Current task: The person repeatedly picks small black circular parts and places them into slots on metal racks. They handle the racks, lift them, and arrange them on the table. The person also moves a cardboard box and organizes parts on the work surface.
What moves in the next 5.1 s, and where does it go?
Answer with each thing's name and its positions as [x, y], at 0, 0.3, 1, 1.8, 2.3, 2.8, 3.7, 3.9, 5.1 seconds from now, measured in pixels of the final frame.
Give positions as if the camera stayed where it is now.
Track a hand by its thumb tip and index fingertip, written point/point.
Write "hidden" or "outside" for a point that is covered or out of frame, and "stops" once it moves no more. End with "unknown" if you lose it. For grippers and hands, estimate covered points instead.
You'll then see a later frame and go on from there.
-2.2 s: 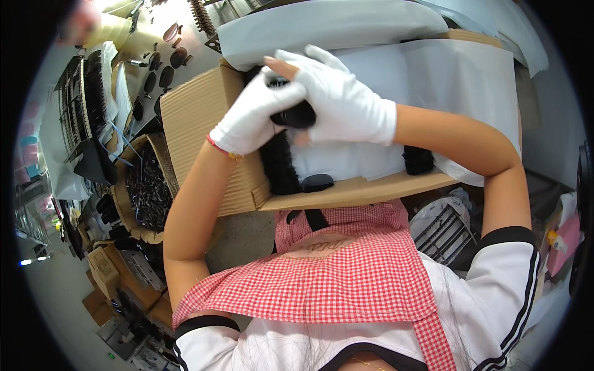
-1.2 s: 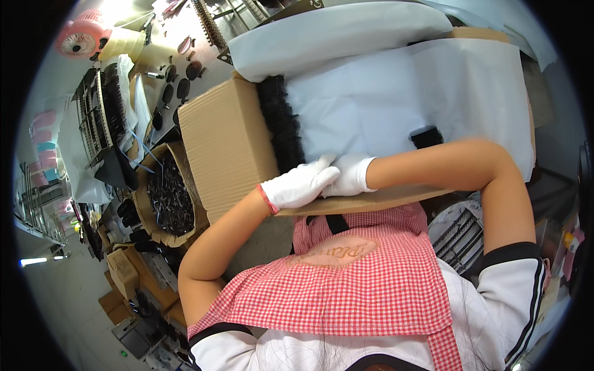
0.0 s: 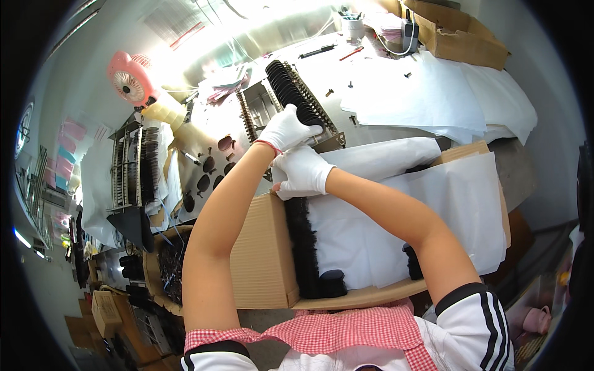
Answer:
stack of dark lenses: hidden hidden [289, 141] [294, 142] [284, 128] [293, 122] [291, 114] stops
left hand: [318, 131]/[292, 114] [316, 138]/[310, 131] [286, 153]/[285, 152] [302, 99]/[296, 97] [282, 123]/[282, 125] [272, 96]/[260, 84] [286, 109]/[281, 114] [286, 115]/[289, 125] [277, 91]/[272, 89]
right hand: [275, 186]/[285, 169] [276, 188]/[287, 173] [279, 155]/[275, 126] [295, 152]/[284, 130] [272, 146]/[277, 106] [284, 131]/[285, 111] [278, 129]/[292, 95] [282, 133]/[285, 102] [285, 126]/[293, 99]

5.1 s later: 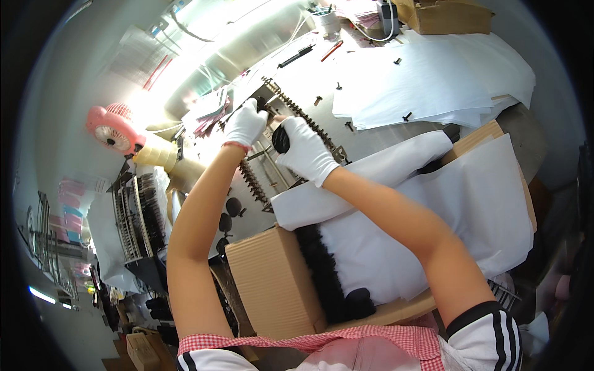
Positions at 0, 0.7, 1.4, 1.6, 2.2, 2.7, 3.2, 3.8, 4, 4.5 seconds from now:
stack of dark lenses: [280, 140] [310, 242] [267, 315] [256, 330] [241, 347] [224, 360] [348, 290] hidden hidden hidden
left hand: [261, 112]/[256, 110] [314, 251]/[312, 213] [254, 323]/[249, 300] [245, 337]/[237, 315] [226, 344]/[229, 337] outside/[216, 350] [351, 306]/[352, 294] [381, 293]/[369, 283] [380, 286]/[368, 280] [380, 282]/[364, 267]
right hand: [277, 151]/[278, 119] [326, 271]/[279, 197] [258, 307]/[254, 306] [249, 325]/[245, 319] [229, 340]/[228, 336] [208, 318]/[199, 309] [370, 294]/[376, 273] [377, 274]/[368, 258] [343, 201]/[327, 196] [293, 170]/[293, 167]

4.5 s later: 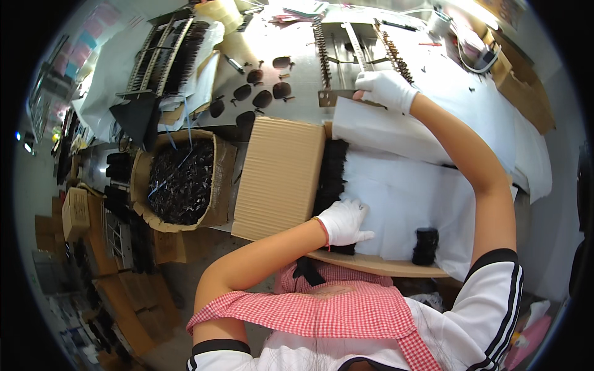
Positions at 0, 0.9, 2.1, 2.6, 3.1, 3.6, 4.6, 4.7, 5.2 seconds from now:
slotted metal rack: [360, 60] [191, 96] [162, 189] [177, 185] [312, 170] [363, 63] hidden hidden hidden
left hand: [370, 231]/[360, 211] [196, 121]/[163, 73] [150, 198]/[143, 166] [157, 198]/[154, 157] [272, 190]/[292, 116] [361, 93]/[378, 11] [175, 118]/[186, 108] [180, 113]/[192, 104] [201, 112]/[215, 102]
right hand: [361, 94]/[360, 93] [299, 99]/[315, 108] [256, 102]/[249, 97] [564, 251]/[567, 240] [519, 192]/[524, 195] unknown

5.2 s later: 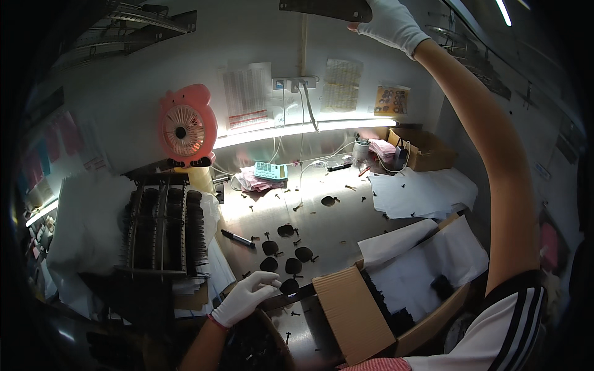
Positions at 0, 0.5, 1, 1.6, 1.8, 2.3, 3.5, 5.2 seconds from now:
metal rack full of dark lenses: [165, 227] [165, 227] [165, 227] [165, 227] [165, 227] [166, 231] [212, 228] [359, 204]
left hand: [272, 287]/[277, 276] [282, 307]/[284, 296] [290, 310]/[288, 288] [282, 290]/[286, 274] [278, 285]/[278, 266] [163, 234]/[136, 208] [192, 264]/[234, 256] [360, 234]/[376, 232]
right hand: [351, 31]/[361, 3] [354, 229]/[351, 211] [326, 203]/[330, 193] [326, 190]/[328, 189] [327, 187]/[328, 189] [324, 188]/[328, 188] [309, 189]/[293, 177] [405, 202]/[395, 196]

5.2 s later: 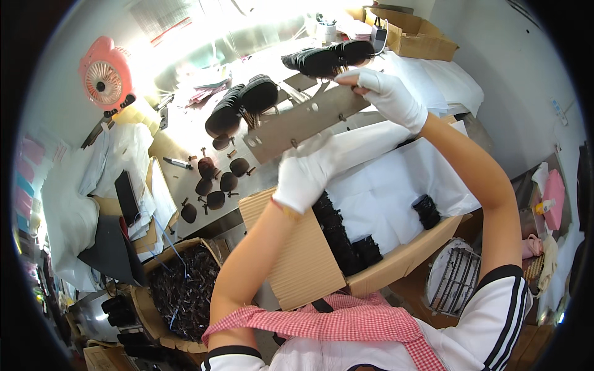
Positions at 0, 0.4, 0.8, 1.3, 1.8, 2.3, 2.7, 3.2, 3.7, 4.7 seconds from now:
metal rack full of dark lenses: [292, 97] [285, 105] [284, 106] [279, 108] stops
stack of dark lenses: hidden hidden hidden hidden [338, 147] [314, 137] [321, 140] [330, 144] [316, 139] [325, 145]
left hand: [296, 139]/[321, 134] [328, 157]/[328, 136] [315, 148]/[314, 139] [311, 143]/[310, 142] [317, 129]/[342, 123] [325, 135]/[326, 136] [324, 139]/[328, 138] [312, 122]/[324, 123] [326, 136]/[329, 136] [320, 124]/[319, 126]
right hand: [361, 92]/[341, 83] [342, 137]/[335, 133] [343, 110]/[341, 90] [331, 124]/[319, 103] [340, 157]/[328, 135] [325, 102]/[313, 86] [320, 106]/[306, 95] [332, 129]/[321, 116] [311, 89]/[297, 76] [319, 86]/[314, 80]

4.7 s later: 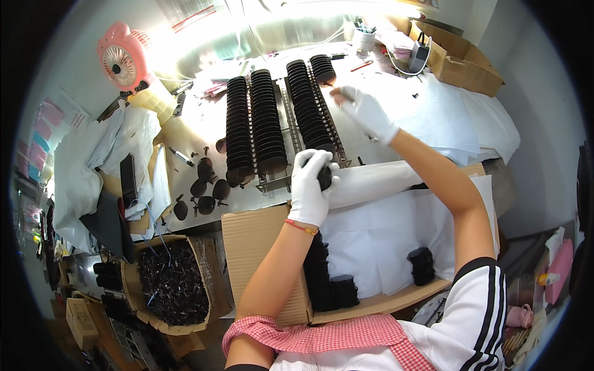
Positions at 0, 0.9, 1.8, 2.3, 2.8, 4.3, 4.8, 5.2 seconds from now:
stack of dark lenses: [323, 176] [321, 164] [277, 183] [273, 199] [326, 173] [413, 244] [413, 250] [415, 254]
left hand: [322, 152]/[321, 153] [335, 166]/[337, 165] [206, 184]/[198, 185] [258, 176]/[282, 166] [339, 174]/[327, 165] [398, 257]/[402, 232] [404, 258]/[401, 240] [292, 200]/[281, 193]
right hand: [334, 105]/[332, 95] [327, 75]/[314, 64] [285, 178]/[269, 166] [281, 218]/[271, 173] [320, 78]/[325, 65] [418, 247]/[413, 236] [408, 255]/[411, 232] [365, 228]/[360, 200]

